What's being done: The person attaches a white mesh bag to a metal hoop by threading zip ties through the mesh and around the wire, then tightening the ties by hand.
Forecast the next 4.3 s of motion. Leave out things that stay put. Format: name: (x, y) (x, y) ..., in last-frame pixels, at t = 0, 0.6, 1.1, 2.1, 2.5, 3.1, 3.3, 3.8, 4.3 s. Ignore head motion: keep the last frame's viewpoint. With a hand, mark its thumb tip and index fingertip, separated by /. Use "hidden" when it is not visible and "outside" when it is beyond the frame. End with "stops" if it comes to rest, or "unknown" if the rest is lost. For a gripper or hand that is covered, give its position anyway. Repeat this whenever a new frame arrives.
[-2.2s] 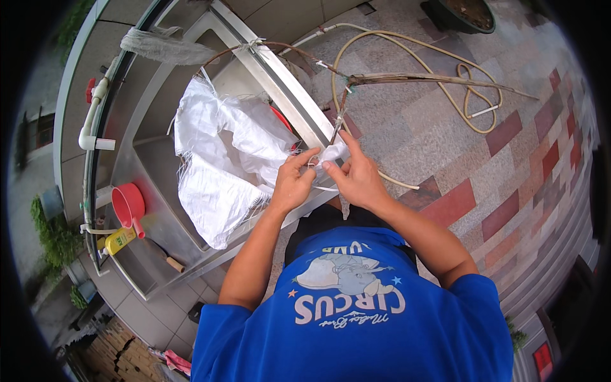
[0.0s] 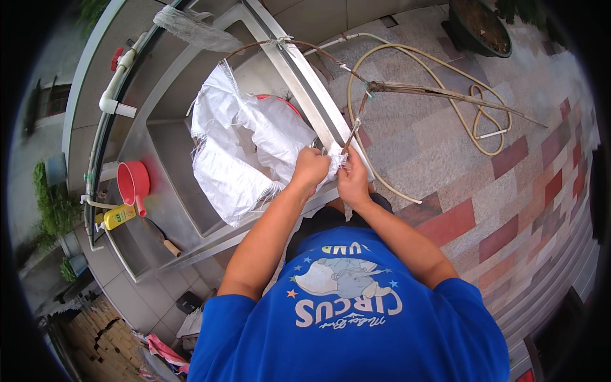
white plastic tie: (336, 160) (340, 157) (332, 157) (341, 162) (342, 163) (327, 149) (328, 151) (326, 152) (320, 147)
left hand: (330, 159)/(329, 157) (332, 156)/(332, 155) (329, 155)/(332, 151) (329, 156)/(333, 155) (333, 157)/(335, 157) (328, 153)/(327, 151) (329, 155)/(327, 151) (332, 159)/(314, 144) (324, 152)/(307, 144)
right hand: (340, 168)/(342, 146) (348, 163)/(351, 151) (337, 161)/(336, 161) (343, 164)/(339, 164) (341, 163)/(336, 160) (336, 156)/(333, 153) (330, 159)/(330, 155) (331, 152)/(335, 154) (327, 154)/(328, 155)

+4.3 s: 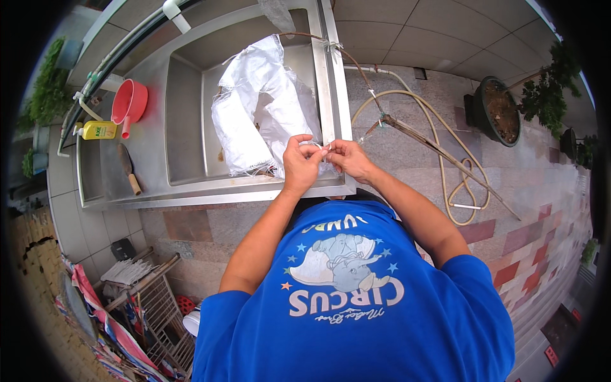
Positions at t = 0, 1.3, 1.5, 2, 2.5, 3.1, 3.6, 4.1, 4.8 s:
left hand: (324, 153)/(312, 139) (328, 167)/(325, 168) (327, 169)/(323, 171) (328, 170)/(321, 172) (330, 167)/(323, 170) (327, 154)/(323, 153) (332, 155)/(325, 149) (321, 161)/(319, 156) (306, 148)/(304, 141)
right hand: (325, 156)/(325, 157) (322, 145)/(324, 147) (320, 137)/(325, 142) (320, 136)/(325, 140) (323, 132)/(325, 137) (324, 155)/(326, 158) (327, 162)/(330, 163) (325, 160)/(332, 161) (336, 167)/(335, 166)

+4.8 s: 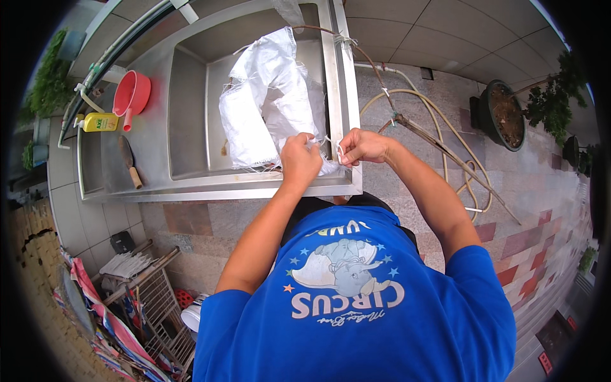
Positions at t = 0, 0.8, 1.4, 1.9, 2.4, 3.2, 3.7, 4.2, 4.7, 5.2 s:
white plastic tie: (334, 148) (334, 153) (340, 151) (340, 154) (337, 167) (337, 166) (339, 155) (343, 141) (340, 150) (344, 152)
left hand: (314, 145)/(312, 138) (338, 162)/(333, 153) (335, 157)/(338, 156) (336, 159)/(330, 160) (332, 190)/(326, 191) (341, 171)/(340, 177) (339, 164)/(337, 168) (340, 139)/(333, 143) (340, 160)/(336, 153) (340, 157)/(338, 159)
right hand: (344, 165)/(344, 164) (343, 157)/(331, 151) (345, 155)/(343, 151) (342, 155)/(341, 153) (348, 143)/(347, 141) (337, 141)/(337, 141) (337, 147)/(338, 148) (340, 152)/(338, 151) (337, 144)/(337, 145) (344, 150)/(346, 149)

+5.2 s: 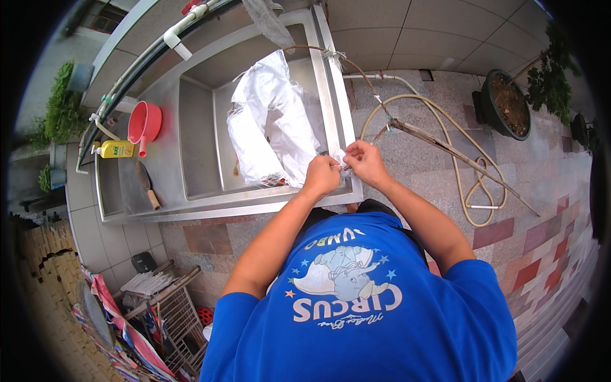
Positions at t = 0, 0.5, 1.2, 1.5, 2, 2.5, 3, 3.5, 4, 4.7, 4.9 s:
white woven mesh bag: (270, 120) (272, 120) (281, 120) (281, 120) (275, 120) (277, 117) (274, 112) (300, 108) (293, 110) (286, 119) (284, 121)
left hand: (339, 168)/(338, 170) (340, 167)/(337, 169) (319, 161)/(316, 153) (292, 159)/(287, 150) (312, 151)/(311, 132) (316, 142)/(316, 139) (341, 149)/(337, 134) (256, 136)/(244, 150) (240, 138)/(243, 150) (233, 149)/(236, 164) (234, 149)/(234, 163)
right hand: (342, 161)/(344, 160) (347, 175)/(350, 176) (319, 252)/(326, 237) (329, 365)/(331, 340) (355, 381)/(371, 315) (392, 149)/(409, 126) (323, 109)/(324, 107) (342, 87)/(343, 81) (346, 78)/(358, 81) (339, 80)/(353, 83) (341, 79)/(354, 83)

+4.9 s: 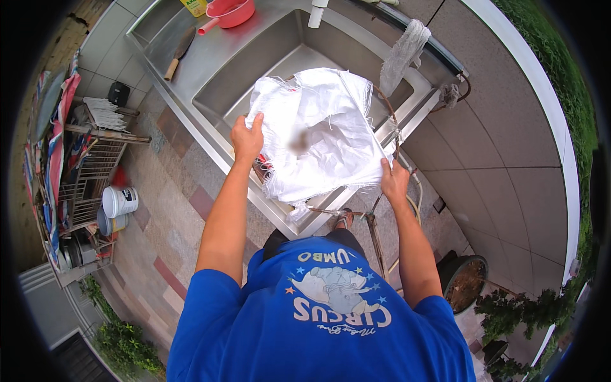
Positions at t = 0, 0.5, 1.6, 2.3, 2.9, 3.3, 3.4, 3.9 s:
white woven mesh bag: (315, 138) (300, 135) (320, 132) (335, 138) stops
white plastic tie: hidden hidden (253, 111) (277, 118) (269, 112) (265, 112) (265, 111) (270, 117)
left hand: (261, 116)/(251, 123) (225, 113)/(213, 111) (325, 184)/(324, 169) (274, 118)/(280, 118) (270, 115)/(281, 121) (264, 115)/(267, 105) (261, 111)/(263, 94) (270, 121)/(275, 117)
right hand: (384, 159)/(389, 170) (380, 159)/(387, 168) (383, 137)/(397, 129) (282, 128)/(285, 127) (276, 120)/(278, 114) (275, 119)/(276, 121) (276, 121)/(277, 124) (280, 124)/(279, 127)

